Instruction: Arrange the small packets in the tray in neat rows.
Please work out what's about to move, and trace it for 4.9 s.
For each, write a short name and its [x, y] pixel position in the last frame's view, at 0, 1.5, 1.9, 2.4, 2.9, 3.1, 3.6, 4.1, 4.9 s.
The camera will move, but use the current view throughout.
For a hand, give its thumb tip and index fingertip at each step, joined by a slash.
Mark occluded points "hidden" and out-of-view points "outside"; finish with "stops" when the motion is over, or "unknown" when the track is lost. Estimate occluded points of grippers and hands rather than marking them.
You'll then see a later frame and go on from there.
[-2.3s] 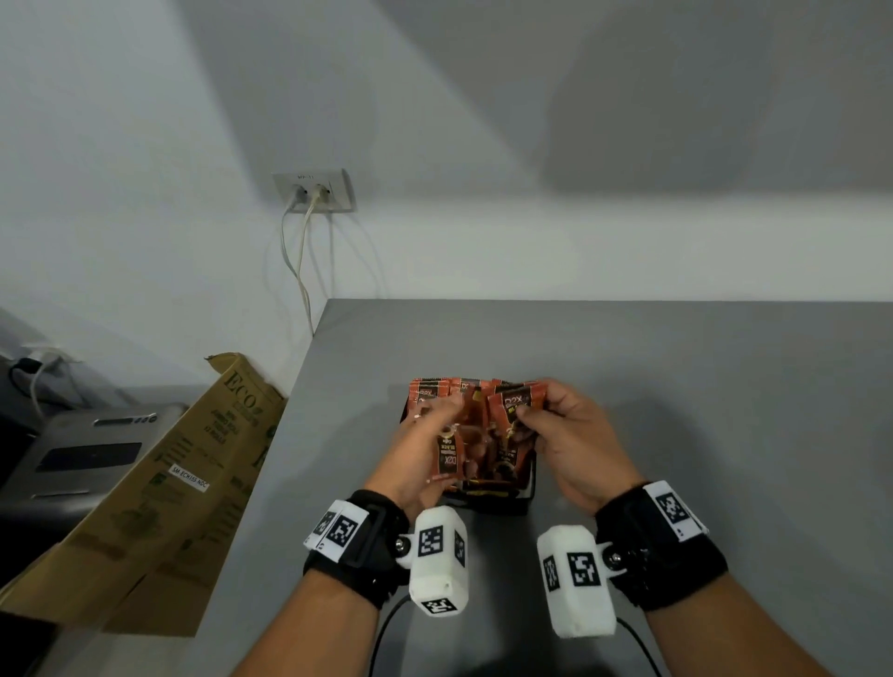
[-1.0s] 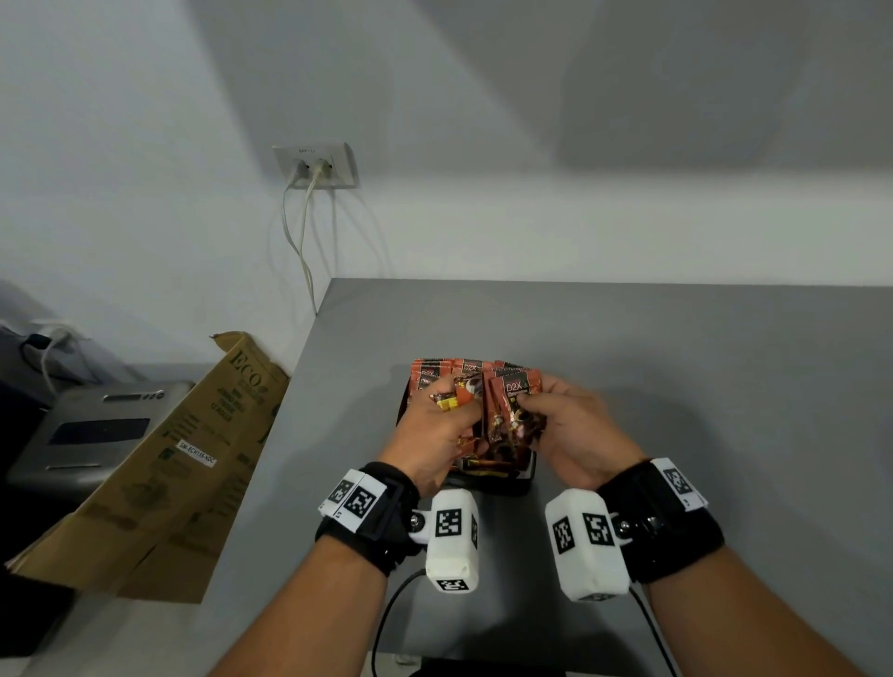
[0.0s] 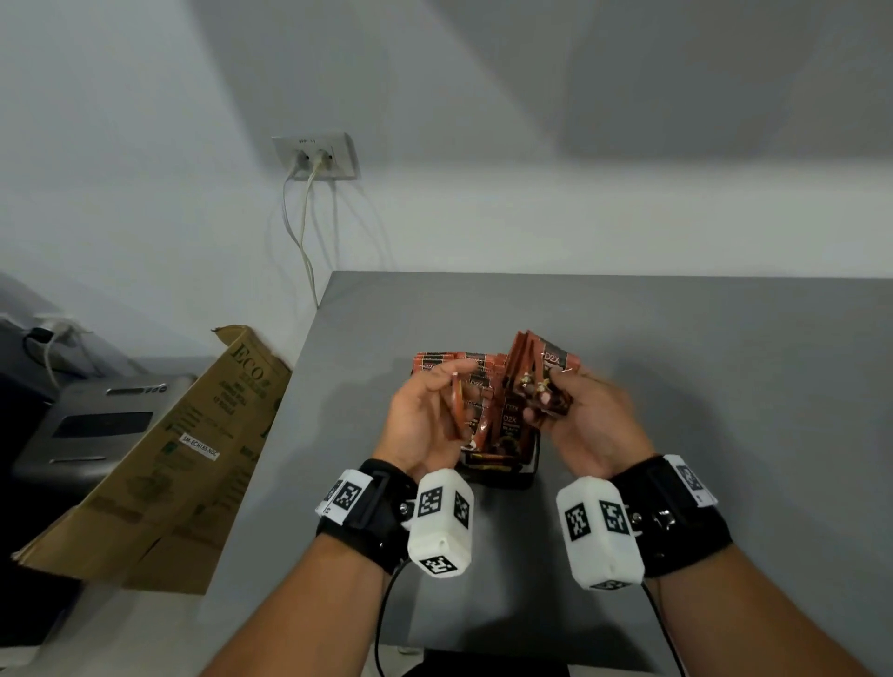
bunch of orange-red coffee packets: [500, 396] [478, 410] [466, 396] [431, 404] [429, 407] [430, 407] [451, 406] [422, 408] [423, 406]
left hand: [450, 384]/[474, 370] [493, 409]/[515, 388] [485, 392]/[482, 375] [427, 389]/[429, 379] [433, 400]/[434, 388] [435, 402]/[438, 393] [465, 425]/[464, 396] [404, 413]/[404, 386] [403, 396]/[391, 377]
right hand: [546, 373]/[532, 364] [475, 455]/[464, 359] [494, 379]/[489, 367] [521, 425]/[513, 414] [514, 452]/[519, 436] [516, 445]/[515, 436] [480, 404]/[476, 385] [489, 419]/[480, 405] [461, 380]/[454, 374]

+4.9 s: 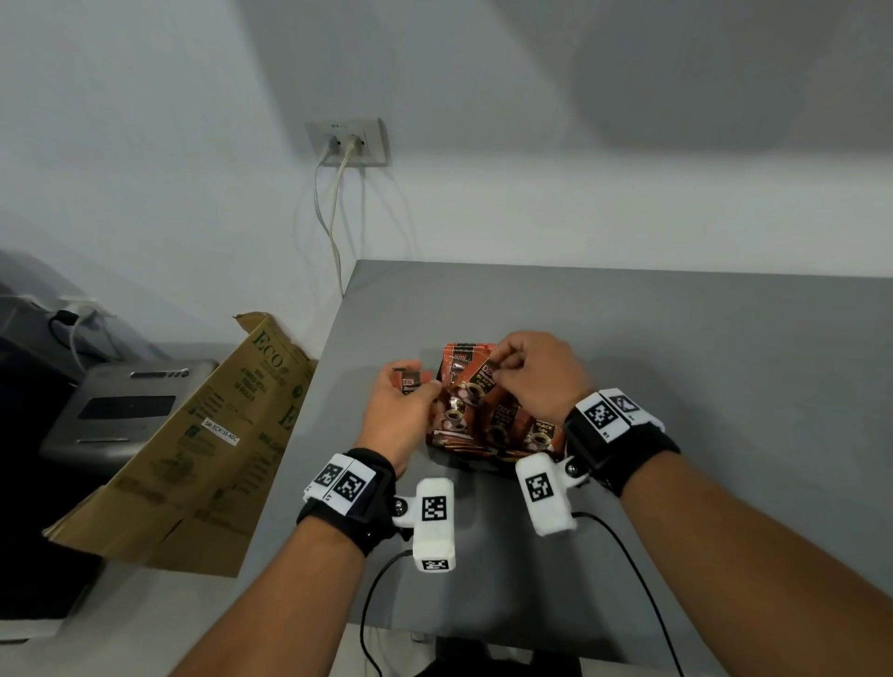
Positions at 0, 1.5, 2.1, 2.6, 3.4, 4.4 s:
bunch of orange-red coffee packets: [458, 396] [431, 406] [496, 398] [489, 409] [490, 424] [497, 384]
left hand: [437, 386]/[424, 366] [426, 411]/[429, 398] [449, 416]/[454, 389] [471, 464]/[471, 418] [454, 421]/[466, 406] [513, 374]/[522, 364]
right hand: [496, 372]/[490, 365] [479, 397]/[459, 397] [521, 381]/[516, 372] [512, 411]/[497, 398] [532, 434]/[522, 437] [511, 396]/[527, 325]

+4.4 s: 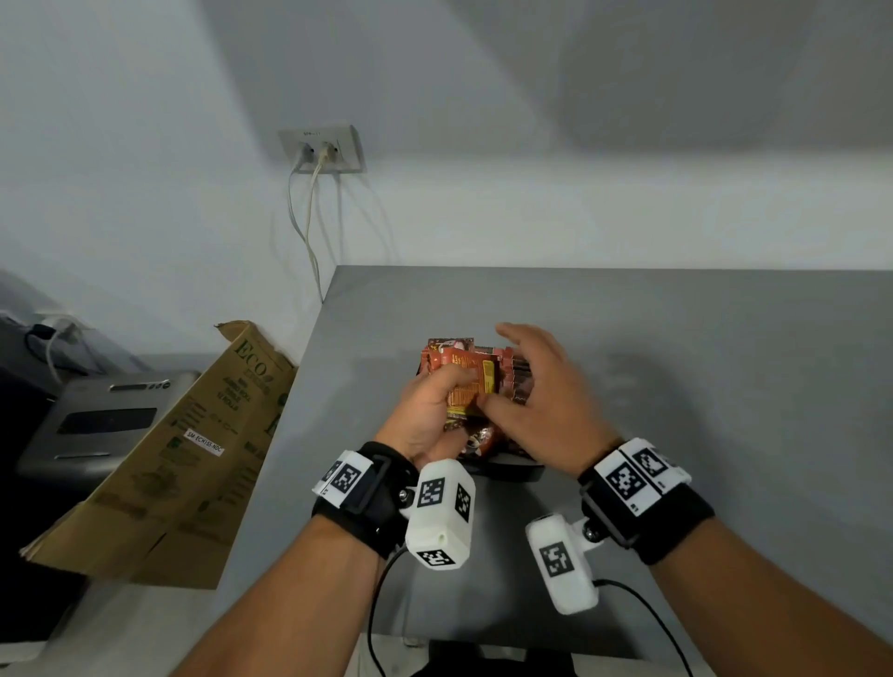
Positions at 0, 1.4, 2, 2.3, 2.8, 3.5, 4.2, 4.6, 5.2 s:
bunch of orange-red coffee packets: [469, 385] [469, 373] [489, 376] [486, 379] [484, 372] [481, 373] [485, 370] stops
left hand: [483, 375]/[494, 364] [480, 369]/[481, 341] [488, 377]/[480, 339] [494, 384]/[483, 351] [496, 385]/[498, 363] [484, 374]/[464, 338] [481, 373]/[467, 344] [484, 378]/[473, 353] [488, 389]/[491, 362]
right hand: [482, 397]/[496, 326] [513, 365]/[491, 347] [514, 360]/[512, 346] [510, 369]/[504, 354] [506, 361]/[500, 354] [503, 366]/[489, 359] [516, 375]/[524, 361] [514, 384]/[513, 348] [505, 372]/[497, 357]

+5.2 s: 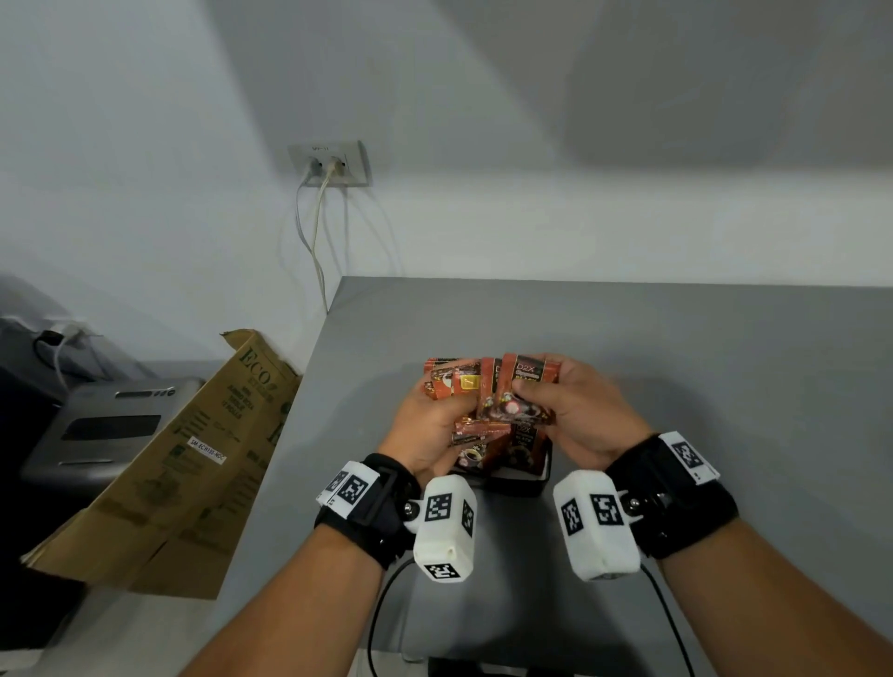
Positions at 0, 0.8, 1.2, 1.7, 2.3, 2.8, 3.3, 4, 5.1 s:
bunch of orange-red coffee packets: [491, 389] [492, 388] [494, 391] [491, 393] [493, 400] [497, 394] [503, 393] [511, 395] [486, 426]
left hand: [490, 404]/[493, 376] [479, 405]/[468, 368] [461, 403]/[471, 382] [475, 415]/[468, 382] [461, 394]/[473, 373] [489, 421]/[486, 380] [488, 399]/[489, 373] [484, 414]/[468, 384] [498, 423]/[512, 402]
right hand: [508, 386]/[500, 371] [510, 385]/[508, 374] [528, 379]/[527, 355] [518, 386]/[519, 370] [517, 396]/[518, 370] [513, 391]/[512, 372] [521, 384]/[524, 360] [531, 406]/[536, 366] [470, 470]/[462, 375]

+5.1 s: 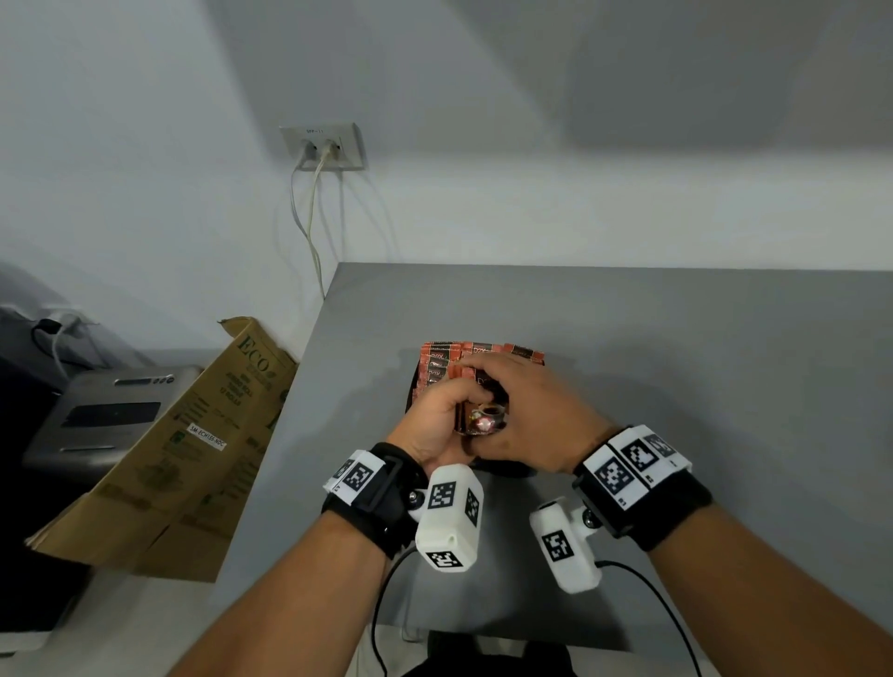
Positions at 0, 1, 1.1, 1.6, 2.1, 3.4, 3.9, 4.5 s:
bunch of orange-red coffee packets: [480, 405] [440, 396] [441, 395] [448, 405] [457, 384] [421, 398] [434, 403] [410, 403]
left hand: [492, 402]/[506, 382] [448, 386]/[451, 375] [449, 387]/[455, 381] [452, 412]/[459, 375] [451, 383]/[442, 357] [412, 400]/[423, 372] [403, 379]/[396, 366] [397, 411]/[402, 379]
right hand: [464, 448]/[457, 356] [536, 422]/[523, 410] [533, 422]/[521, 411] [521, 427]/[518, 403] [486, 374]/[483, 364] [455, 383]/[443, 377] [472, 388]/[462, 388] [458, 401]/[438, 404]

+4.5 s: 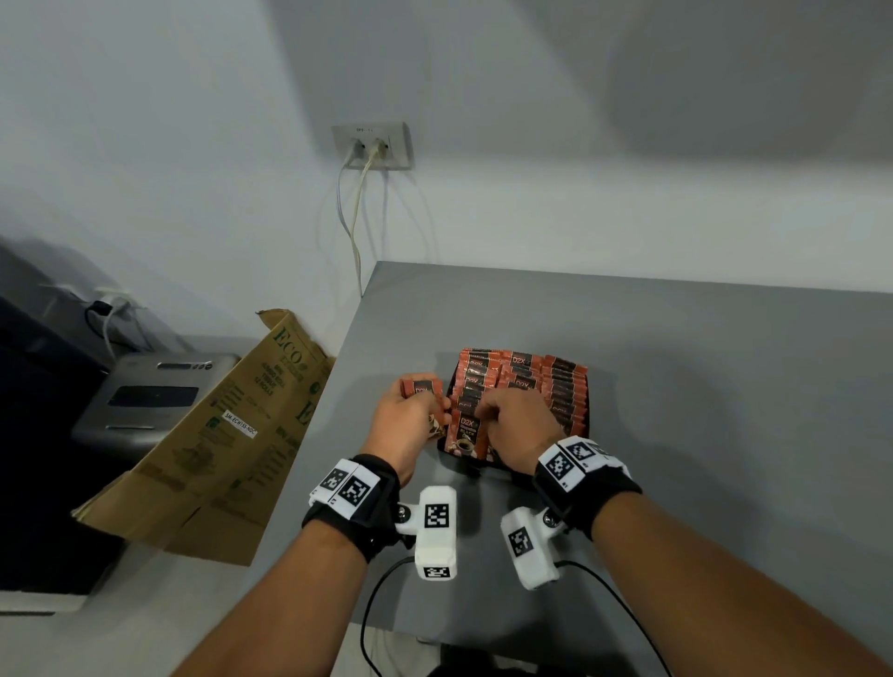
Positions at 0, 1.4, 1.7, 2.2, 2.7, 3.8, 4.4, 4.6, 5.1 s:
bunch of orange-red coffee packets: [446, 410] [494, 419] [500, 401] [517, 417] [510, 414] [518, 410] stops
left hand: [434, 419]/[441, 386] [471, 409]/[488, 391] [512, 415]/[514, 386] [506, 405]/[510, 384] [509, 424]/[513, 399] [497, 388]/[487, 347] [497, 396]/[488, 349] [500, 401]/[489, 352] [455, 395]/[450, 382]
right hand: [496, 412]/[475, 414] [521, 447]/[515, 420] [524, 395]/[516, 378] [576, 433]/[571, 421] [558, 413]/[557, 397] [546, 405]/[569, 362] [533, 407]/[561, 364] [533, 409]/[561, 363] [585, 414]/[588, 408]

